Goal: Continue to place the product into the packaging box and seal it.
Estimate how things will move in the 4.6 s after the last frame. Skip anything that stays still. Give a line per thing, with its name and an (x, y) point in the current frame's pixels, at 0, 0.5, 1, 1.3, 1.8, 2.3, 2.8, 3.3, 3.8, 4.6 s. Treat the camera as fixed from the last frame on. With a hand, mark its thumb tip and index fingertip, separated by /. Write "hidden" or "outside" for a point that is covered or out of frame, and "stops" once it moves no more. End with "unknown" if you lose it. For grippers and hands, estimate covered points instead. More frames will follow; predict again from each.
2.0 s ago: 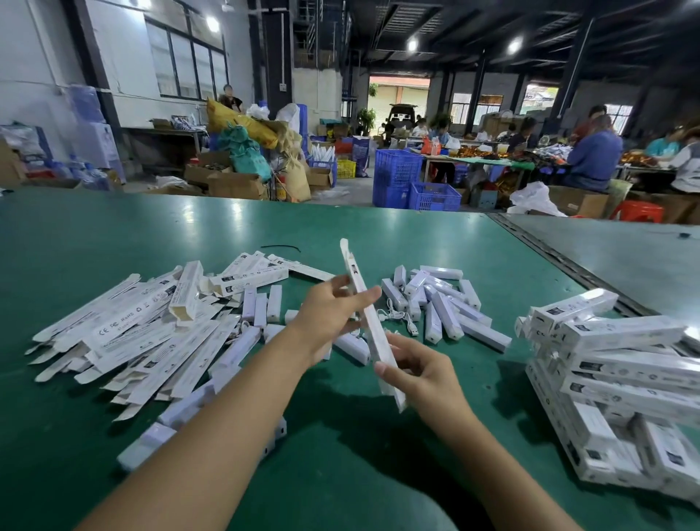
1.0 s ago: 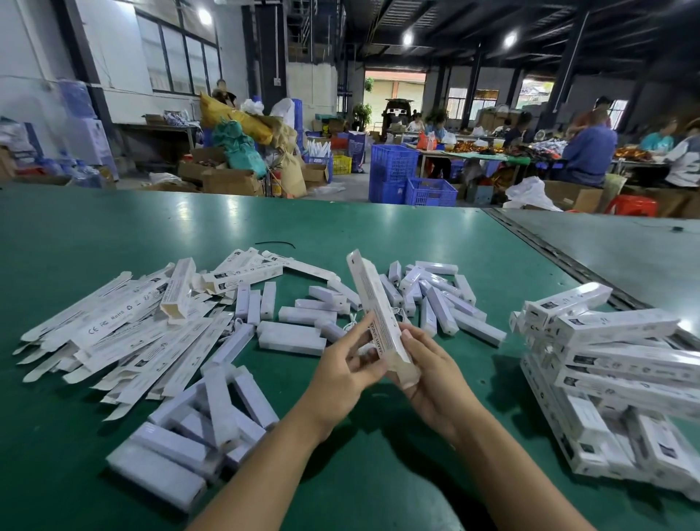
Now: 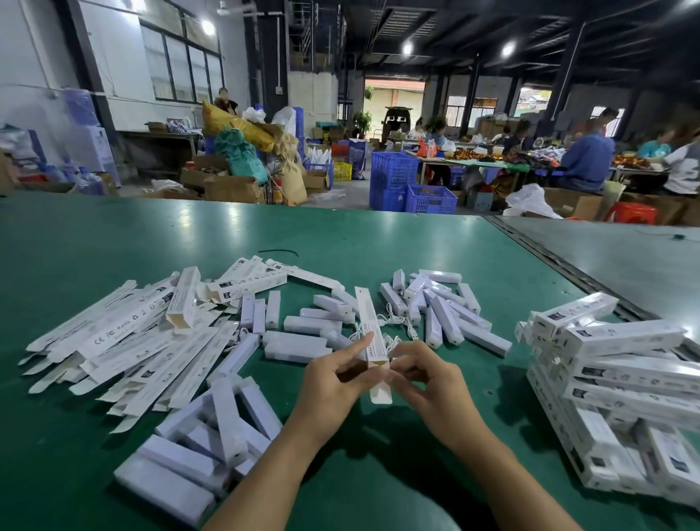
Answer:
long white printed packaging box: (372, 332) (366, 328) (361, 323) (357, 318) (367, 323) (363, 326) (372, 329) (322, 337) (280, 337) (265, 336)
white LED light bar: (336, 339) (336, 339) (336, 339) (336, 339) (336, 339) (336, 339) (336, 339) (344, 349) (351, 356) (372, 343)
left hand: (387, 373)/(374, 332) (375, 348)/(377, 329) (373, 347)/(380, 330) (372, 349)/(374, 326) (376, 352)/(385, 334) (396, 369)/(393, 354) (322, 321)/(353, 327) (351, 342)/(349, 341) (297, 328)/(290, 323) (284, 322)/(277, 319)
right hand: (384, 375)/(390, 359) (378, 375)/(378, 349) (385, 367)/(388, 355) (388, 369)/(382, 358) (382, 369)/(394, 338) (387, 366)/(403, 334) (394, 365)/(389, 343) (367, 365)/(360, 349) (361, 359)/(369, 359) (408, 348)/(401, 352)

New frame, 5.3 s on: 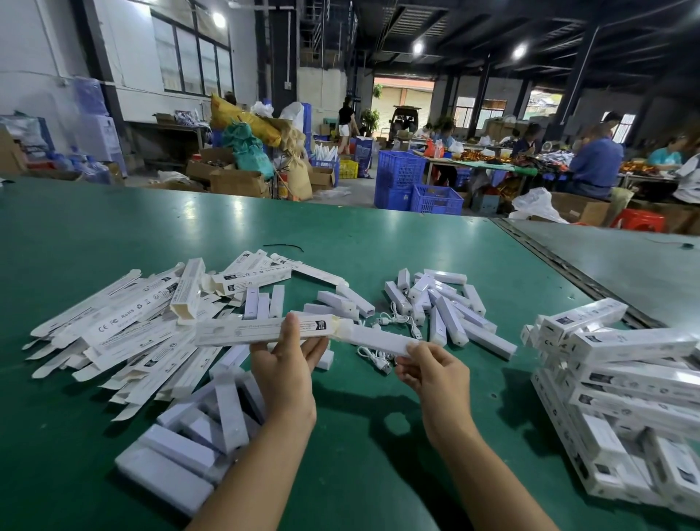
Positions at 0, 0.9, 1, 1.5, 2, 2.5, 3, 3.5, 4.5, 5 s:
long white printed packaging box: (268, 330) (309, 324) (311, 324) (279, 335) (277, 337) (277, 344) (293, 339) (293, 336) (302, 328) (313, 328)
coiled white USB cable: (373, 358) (373, 358) (373, 358) (373, 358) (368, 369) (363, 367) (356, 374) (359, 376) (369, 350) hidden
left hand: (290, 317)/(282, 316) (340, 326)/(331, 324) (344, 329)/(336, 326) (303, 326)/(297, 327) (300, 330)/(295, 332) (301, 334)/(299, 339) (313, 332)/(315, 333) (311, 328)/(312, 330) (327, 326)/(325, 327) (341, 335)/(343, 335)
right hand: (409, 348)/(402, 350) (365, 350)/(356, 367) (358, 366)/(348, 368) (384, 364)/(393, 342) (380, 369)/(380, 366) (372, 369)/(369, 370) (356, 398)/(366, 392) (361, 397)/(360, 374) (372, 361)/(375, 355) (373, 360)/(372, 352)

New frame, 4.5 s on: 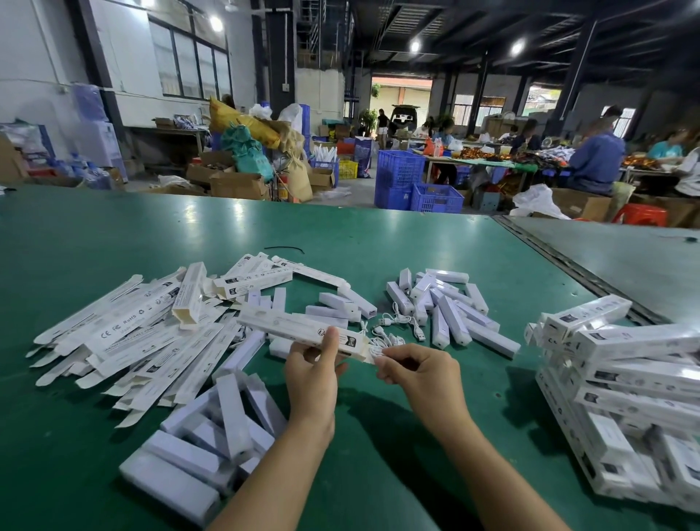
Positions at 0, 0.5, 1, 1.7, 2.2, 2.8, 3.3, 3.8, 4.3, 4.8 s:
long white printed packaging box: (304, 331) (316, 331) (330, 331) (356, 329) (351, 331) (351, 339) (347, 338) (353, 339) (388, 320) (519, 298)
left hand: (330, 328)/(328, 330) (344, 337)/(346, 337) (358, 340)/(359, 340) (392, 359)/(376, 322) (371, 345)/(370, 329) (363, 342)/(371, 332) (377, 346)/(371, 332) (378, 353)/(379, 342) (367, 358)/(387, 333) (363, 365)/(355, 330)
right hand: (376, 363)/(378, 357) (376, 362)/(375, 353) (382, 364)/(384, 348) (388, 356)/(397, 359) (379, 385)/(367, 344) (384, 354)/(382, 341) (386, 355)/(381, 346) (381, 362)/(380, 357) (380, 351)/(368, 363) (456, 317)/(452, 321)

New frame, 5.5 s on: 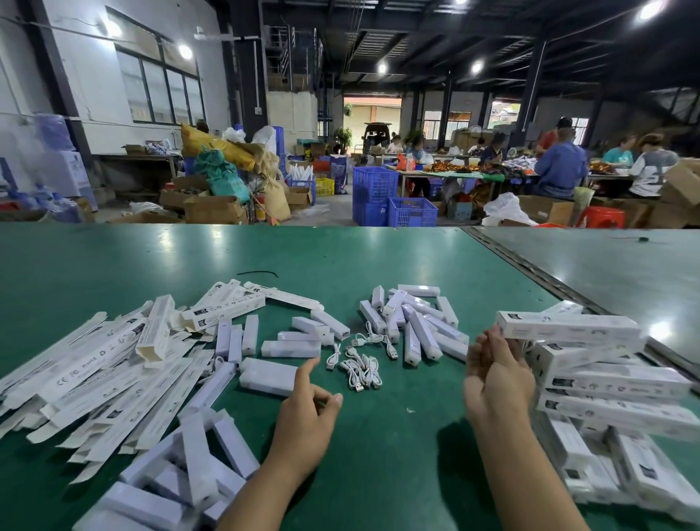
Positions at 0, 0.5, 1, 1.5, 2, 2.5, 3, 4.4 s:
long white printed packaging box: (176, 400) (176, 400) (176, 400) (176, 400) (176, 400) (176, 400) (162, 396) (326, 388)
white LED light bar: (268, 384) (268, 384) (268, 384) (286, 401) (310, 371) (307, 412) (278, 415) (278, 415)
coiled white USB cable: (353, 374) (353, 374) (355, 374) (357, 390) (365, 400) (364, 401) (363, 401) hidden
left hand: (337, 393)/(318, 354) (341, 399)/(334, 367) (248, 380)/(267, 362) (277, 391)/(275, 380) (331, 368)/(310, 360) (324, 381)/(300, 388) (175, 376)/(174, 377) (321, 358)/(327, 344)
right hand: (488, 328)/(492, 326) (368, 384)/(375, 362) (343, 409)/(353, 376) (362, 396)/(368, 396) (370, 394)/(378, 365) (366, 396)/(367, 382) (367, 397)/(367, 381) (338, 417)/(335, 393)

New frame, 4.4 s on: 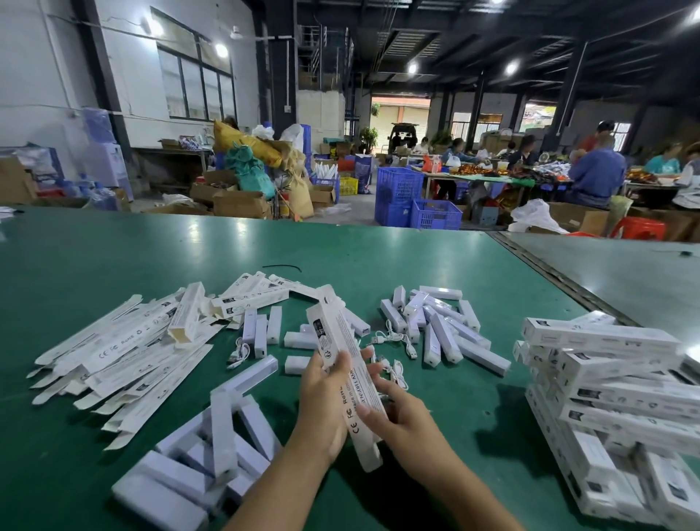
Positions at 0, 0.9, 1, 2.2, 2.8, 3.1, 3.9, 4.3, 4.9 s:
long white printed packaging box: (348, 378) (357, 342) (358, 341) (374, 340) (377, 367) (366, 365) (365, 363) (370, 364) (359, 359)
left hand: (343, 350)/(349, 337) (387, 392)/(369, 348) (382, 392)/(368, 347) (373, 390)/(370, 371) (388, 391)/(381, 362) (377, 382)/(378, 367) (368, 383)/(357, 362) (371, 381)/(363, 374) (375, 379)/(363, 363)
right hand: (357, 408)/(354, 385) (391, 383)/(379, 371) (393, 391)/(373, 371) (373, 405)/(381, 368) (379, 396)/(392, 405) (382, 421)/(374, 404) (388, 399)/(387, 383) (389, 395)/(381, 380) (383, 400)/(375, 391)

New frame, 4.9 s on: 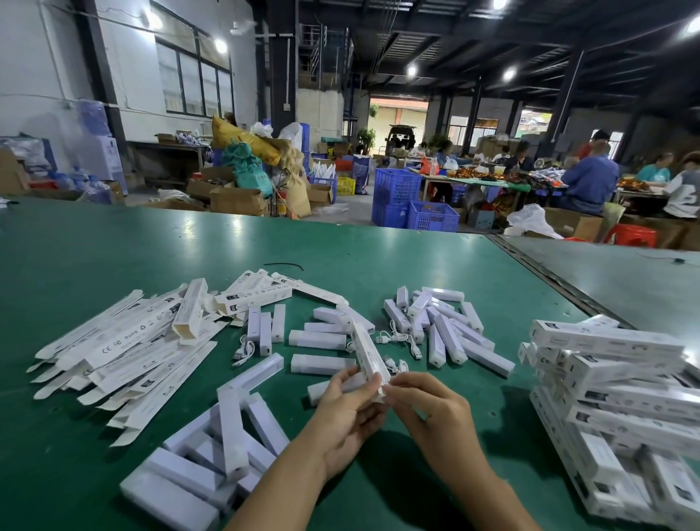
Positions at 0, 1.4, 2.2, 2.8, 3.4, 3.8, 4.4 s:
long white printed packaging box: (371, 359) (392, 342) (381, 346) (389, 362) (283, 345) (266, 352) (276, 351)
white LED light bar: (328, 390) (328, 390) (328, 390) (328, 390) (340, 389) (381, 363) (387, 369)
left hand: (386, 379)/(371, 363) (383, 371)/(377, 378) (386, 377)/(393, 389) (351, 344)/(392, 370) (290, 336)/(291, 341) (272, 342)/(276, 348) (284, 341)/(292, 350)
right hand: (394, 400)/(386, 391) (380, 407)/(376, 395) (382, 405)/(391, 391) (411, 386)/(412, 356) (356, 390)/(352, 370) (391, 366)/(395, 358) (410, 395)/(401, 367)

